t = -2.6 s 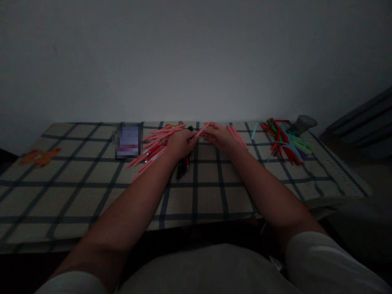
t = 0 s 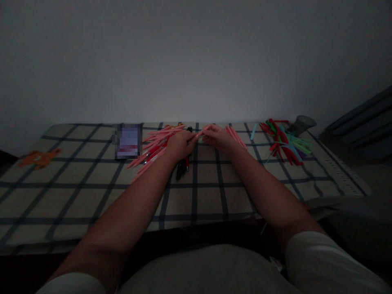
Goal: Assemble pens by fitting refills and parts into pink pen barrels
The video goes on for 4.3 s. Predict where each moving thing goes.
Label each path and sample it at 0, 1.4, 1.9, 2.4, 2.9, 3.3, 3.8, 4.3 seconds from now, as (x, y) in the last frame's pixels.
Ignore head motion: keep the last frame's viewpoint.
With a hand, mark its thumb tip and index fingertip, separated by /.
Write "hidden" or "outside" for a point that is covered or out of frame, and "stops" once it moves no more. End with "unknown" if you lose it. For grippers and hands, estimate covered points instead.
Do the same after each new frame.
right hand: (201, 132)/(205, 132) (199, 127)/(204, 136) (201, 123)/(204, 135) (205, 126)/(204, 124) (204, 126)/(204, 127) (203, 124)/(208, 130) (203, 125)/(208, 132) (202, 123)/(209, 134)

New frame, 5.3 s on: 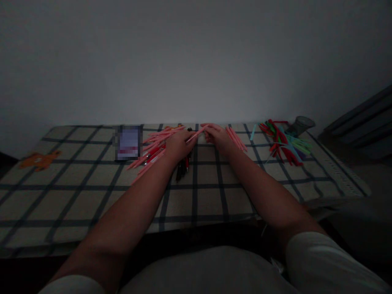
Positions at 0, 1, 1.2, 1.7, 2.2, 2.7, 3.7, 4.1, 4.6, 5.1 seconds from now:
right hand: (203, 128)/(201, 127) (202, 126)/(207, 134) (202, 125)/(206, 135) (202, 128)/(200, 129) (201, 127)/(204, 134) (201, 127)/(205, 134) (202, 126)/(201, 131) (202, 126)/(203, 132) (202, 126)/(200, 127) (203, 126)/(201, 130)

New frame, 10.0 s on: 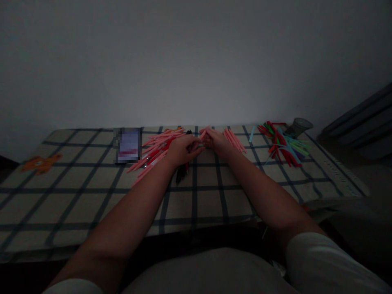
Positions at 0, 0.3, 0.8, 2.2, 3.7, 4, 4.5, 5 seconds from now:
left hand: (202, 149)/(201, 144) (203, 150)/(200, 144) (203, 158)/(200, 144) (203, 160)/(201, 144) (204, 155)/(202, 142) stops

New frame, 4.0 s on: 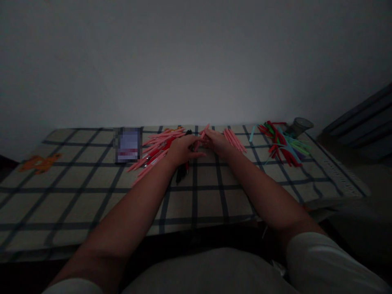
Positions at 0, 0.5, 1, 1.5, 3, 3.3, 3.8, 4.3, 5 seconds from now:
pink pen: (203, 135) (203, 135) (202, 134) (202, 134) (202, 133) (204, 133) (215, 126) (238, 134) (237, 142)
left hand: (203, 155)/(203, 141) (203, 154)/(202, 141) (202, 153)/(200, 141) (202, 153)/(200, 141) (203, 152)/(201, 138) (204, 151)/(203, 138) (200, 144)/(201, 135) (198, 143)/(200, 135) (195, 141)/(197, 136)
right hand: (202, 127)/(202, 137) (202, 127)/(202, 138) (201, 128)/(201, 139) (201, 127)/(201, 138) (200, 134)/(200, 135) (202, 134)/(201, 134) (215, 122)/(211, 120) (235, 131)/(236, 134) (232, 133)/(233, 132)

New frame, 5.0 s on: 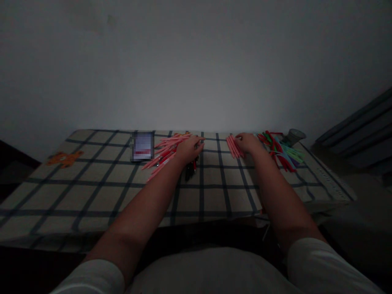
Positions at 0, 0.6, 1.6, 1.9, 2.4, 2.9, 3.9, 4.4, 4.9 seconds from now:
pink pen: hidden hidden hidden (184, 134) (189, 133) (200, 140) stops
left hand: (203, 144)/(204, 140) (180, 139)/(183, 138) unknown
right hand: (235, 139)/(235, 138) (205, 141)/(202, 143) (201, 145)/(200, 149) (202, 146)/(200, 149) (201, 144)/(201, 148) (205, 133)/(208, 142) (207, 130)/(210, 143) stops

